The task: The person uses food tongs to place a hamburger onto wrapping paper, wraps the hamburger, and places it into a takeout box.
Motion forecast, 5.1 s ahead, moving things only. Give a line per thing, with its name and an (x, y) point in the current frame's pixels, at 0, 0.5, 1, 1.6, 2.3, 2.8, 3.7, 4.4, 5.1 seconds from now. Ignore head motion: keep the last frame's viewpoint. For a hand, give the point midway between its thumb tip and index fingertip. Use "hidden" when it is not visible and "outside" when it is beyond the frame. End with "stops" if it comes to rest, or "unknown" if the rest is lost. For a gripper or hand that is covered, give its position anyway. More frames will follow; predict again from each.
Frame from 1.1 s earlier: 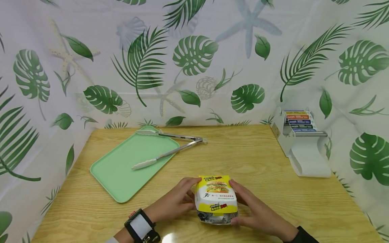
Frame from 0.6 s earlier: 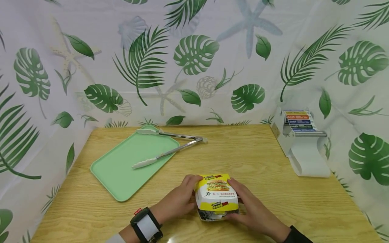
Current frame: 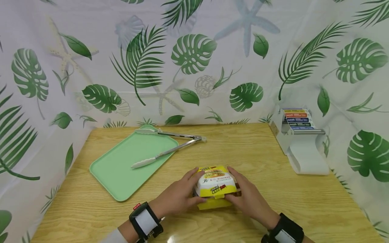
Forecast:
yellow and white burger takeout box: (215, 187) (209, 174) (208, 172) (208, 171) (208, 171) (207, 172) (205, 171) (205, 170) (206, 183)
left hand: (211, 179) (205, 160) (204, 162) (204, 161) (204, 161) (203, 160) (201, 158) (204, 165) (202, 183)
right hand: (228, 176) (220, 162) (218, 159) (216, 159) (216, 160) (217, 161) (218, 161) (217, 164) (218, 182)

